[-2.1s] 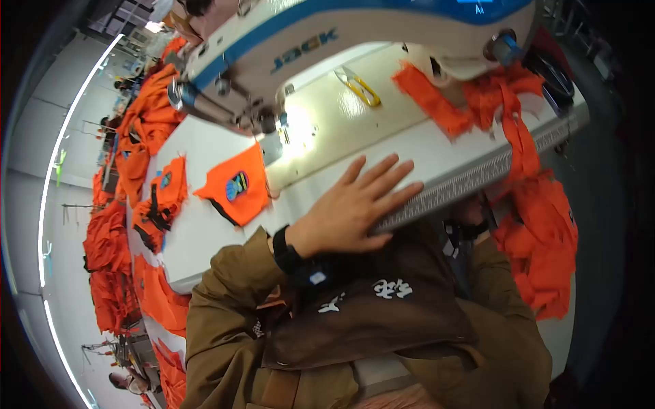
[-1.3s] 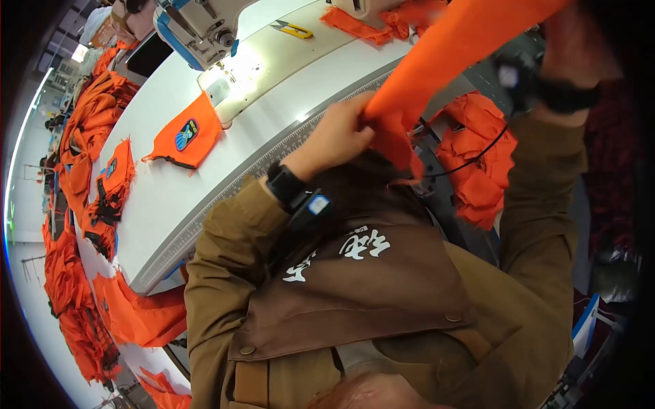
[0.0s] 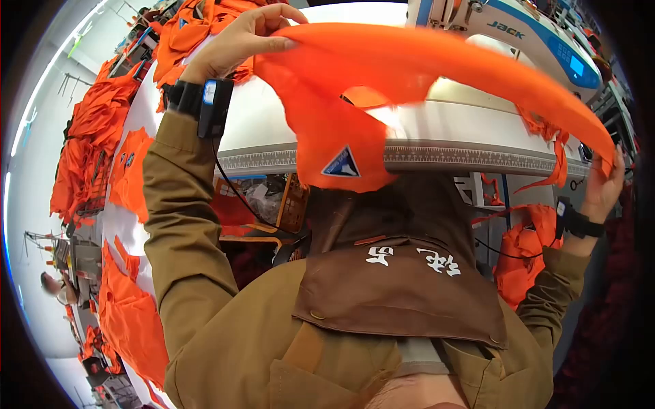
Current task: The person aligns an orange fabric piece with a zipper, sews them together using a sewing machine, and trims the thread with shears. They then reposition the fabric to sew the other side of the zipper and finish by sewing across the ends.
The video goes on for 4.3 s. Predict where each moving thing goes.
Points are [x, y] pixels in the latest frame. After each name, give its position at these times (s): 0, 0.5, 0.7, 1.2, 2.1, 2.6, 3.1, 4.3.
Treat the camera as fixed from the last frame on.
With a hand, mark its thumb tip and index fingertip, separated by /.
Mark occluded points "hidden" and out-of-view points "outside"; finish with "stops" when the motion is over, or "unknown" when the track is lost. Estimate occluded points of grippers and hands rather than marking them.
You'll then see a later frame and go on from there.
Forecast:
long orange fabric piece with triangular patch: [409, 63] [452, 56] [429, 157] [337, 180] [320, 167] [326, 180] [375, 175] [322, 46]
left hand: [283, 44]/[300, 25] [267, 25]/[275, 12] [287, 113]/[302, 101] [282, 132]/[301, 115] [283, 117]/[300, 101] [308, 124]/[299, 112] [362, 143]/[387, 90] outside

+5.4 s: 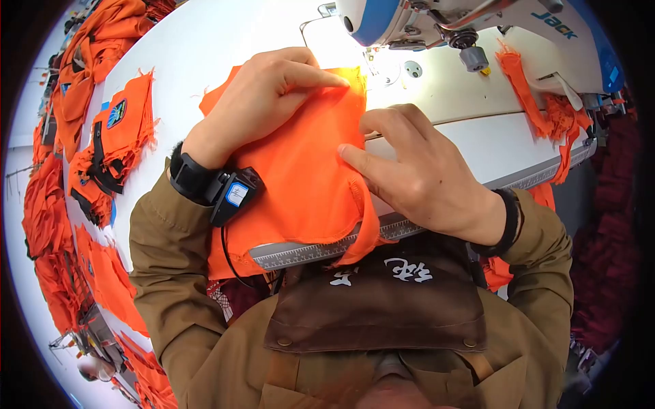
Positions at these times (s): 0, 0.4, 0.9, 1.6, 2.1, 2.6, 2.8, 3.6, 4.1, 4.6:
long orange fabric piece with triangular patch: [302, 169] [303, 169] [295, 172] [300, 184] [333, 178] [350, 178] [352, 177] [326, 132] [332, 132] [326, 135]
left hand: [310, 89]/[339, 78] [318, 96]/[351, 89] [318, 96]/[350, 90] [327, 108]/[355, 94] [362, 139]/[383, 96] [376, 123]/[382, 79] [377, 123]/[383, 79] [370, 201]/[398, 169] [357, 194]/[379, 160] [382, 187]/[388, 166]
right hand: [375, 175]/[361, 153] [362, 191]/[343, 163] [349, 193]/[332, 169] [352, 195]/[333, 175] [410, 110]/[398, 95] [403, 95]/[394, 75] [403, 96]/[396, 76] [432, 189]/[419, 179] [428, 179]/[426, 153] [430, 183]/[418, 169]

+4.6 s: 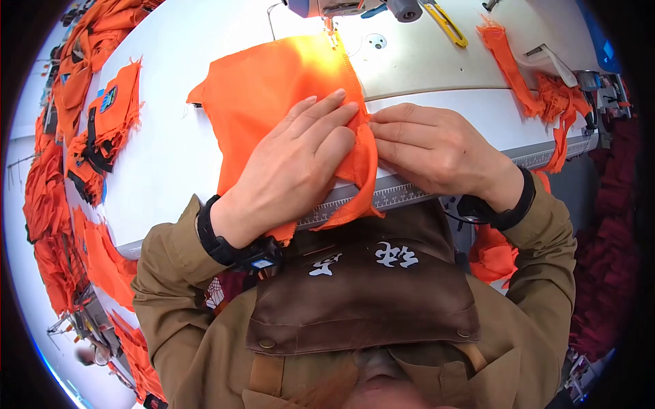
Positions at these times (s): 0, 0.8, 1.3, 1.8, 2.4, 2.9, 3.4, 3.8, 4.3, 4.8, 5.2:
long orange fabric piece with triangular patch: [276, 107] [272, 81] [267, 81] [266, 109] [253, 67] [258, 65] [256, 54] [269, 45] [275, 55] [270, 62] [268, 62]
small orange fabric panel with black zipper and oval patch: hidden hidden hidden hidden hidden hidden [240, 83] [247, 64] [250, 87] [245, 89] [240, 87]
left hand: [338, 160]/[341, 137] [326, 145]/[326, 129] [309, 155]/[314, 122] [155, 181]/[156, 127] [312, 146]/[332, 109] [304, 130]/[328, 110] [304, 127]/[325, 108] [314, 116]/[325, 104] [333, 124]/[347, 105] [322, 127]/[342, 106] [318, 127]/[337, 111]
right hand: [390, 156]/[374, 139] [386, 156]/[363, 126] [376, 155]/[367, 110] [371, 186]/[363, 168] [374, 191]/[386, 168] [334, 206]/[353, 181] [422, 202]/[414, 187] [386, 138]/[363, 114] [389, 145]/[365, 115] [376, 108]/[361, 96] [376, 115]/[354, 103]

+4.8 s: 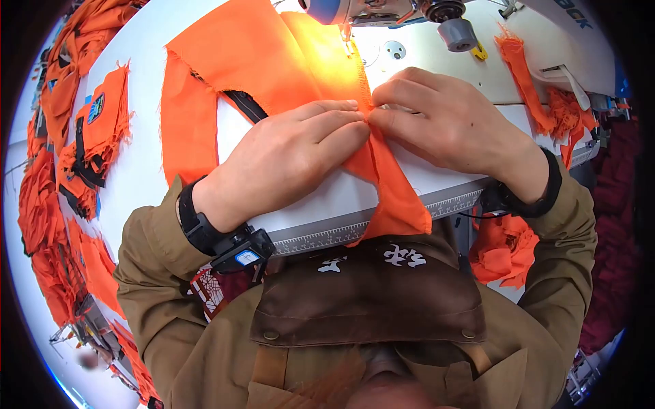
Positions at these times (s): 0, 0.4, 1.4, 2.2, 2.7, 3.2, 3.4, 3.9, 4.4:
long orange fabric piece with triangular patch: [276, 72] [273, 71] [273, 63] [273, 61] [266, 57] [258, 34] [255, 28] [256, 22] [254, 22]
small orange fabric panel with black zipper and oval patch: [248, 104] [242, 100] [242, 97] [242, 98] [237, 93] [231, 68] [229, 62] hidden hidden
left hand: [335, 147]/[359, 126] [330, 147]/[353, 131] [334, 139]/[348, 120] [335, 143]/[367, 120] [335, 133]/[369, 107] [320, 109]/[362, 74] [317, 98]/[357, 67] [313, 90]/[350, 63] [308, 91]/[350, 66]
right hand: [394, 127]/[379, 114] [392, 133]/[371, 121] [393, 135]/[387, 124] [397, 133]/[387, 119] [396, 120]/[389, 111] [392, 85]/[378, 73] [394, 82]/[377, 69] [391, 77]/[376, 64] [390, 81]/[371, 63]

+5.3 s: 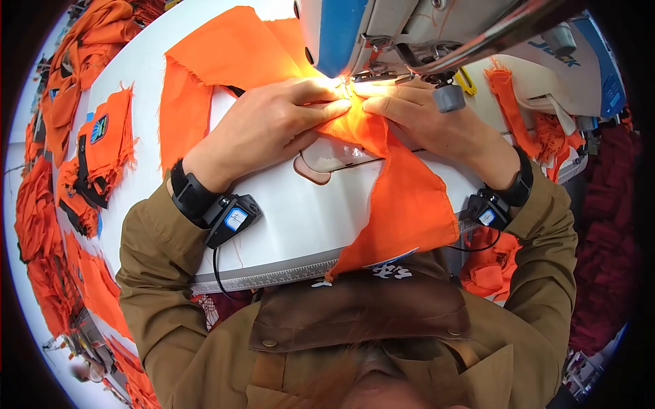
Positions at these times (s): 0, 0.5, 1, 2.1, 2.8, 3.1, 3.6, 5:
long orange fabric piece with triangular patch: [261, 59] [260, 57] [256, 55] [257, 54] [262, 53] [259, 51] [252, 49] [338, 175]
left hand: [308, 129]/[345, 107] [305, 128]/[344, 104] [315, 112]/[329, 97] [304, 119]/[339, 100] [305, 117]/[339, 99] [309, 115]/[340, 96] [307, 122]/[340, 95] [294, 93]/[324, 85]
right hand: [386, 118]/[374, 107] [383, 117]/[374, 106] [385, 112]/[370, 101] [384, 122]/[371, 105] [384, 123]/[371, 108] [385, 121]/[375, 107] [377, 130]/[369, 104] [349, 238]/[305, 198]

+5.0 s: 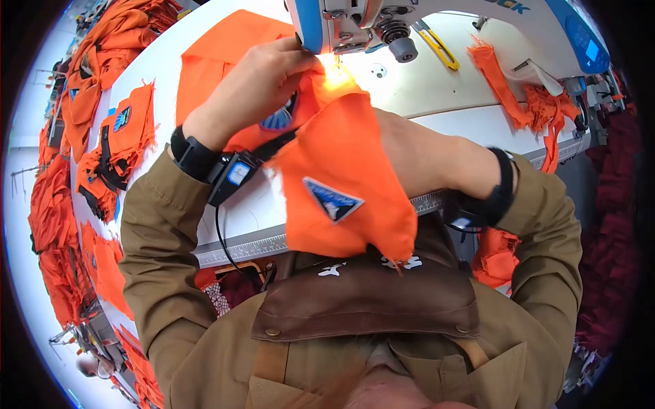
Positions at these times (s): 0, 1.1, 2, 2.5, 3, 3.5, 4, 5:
long orange fabric piece with triangular patch: [333, 138] [351, 124] [356, 126] [342, 133] [341, 136] [345, 142] [345, 140] [342, 136]
small orange fabric panel with black zipper and oval patch: [274, 118] [297, 144] [289, 169] [289, 170] [286, 179] [288, 178] [290, 170] [290, 151]
left hand: [295, 77]/[320, 67] [324, 107]/[335, 84] [328, 115]/[343, 90] [314, 124]/[331, 104] [318, 125]/[342, 102] [330, 134]/[346, 115] [318, 128]/[335, 112] [369, 259]/[401, 251]
right hand: [344, 191]/[302, 152] [380, 107]/[355, 82] [377, 117]/[362, 94] [382, 130]/[381, 111] [380, 150]/[361, 134] [381, 151]/[368, 139] [377, 150]/[364, 133] [374, 183]/[377, 180]

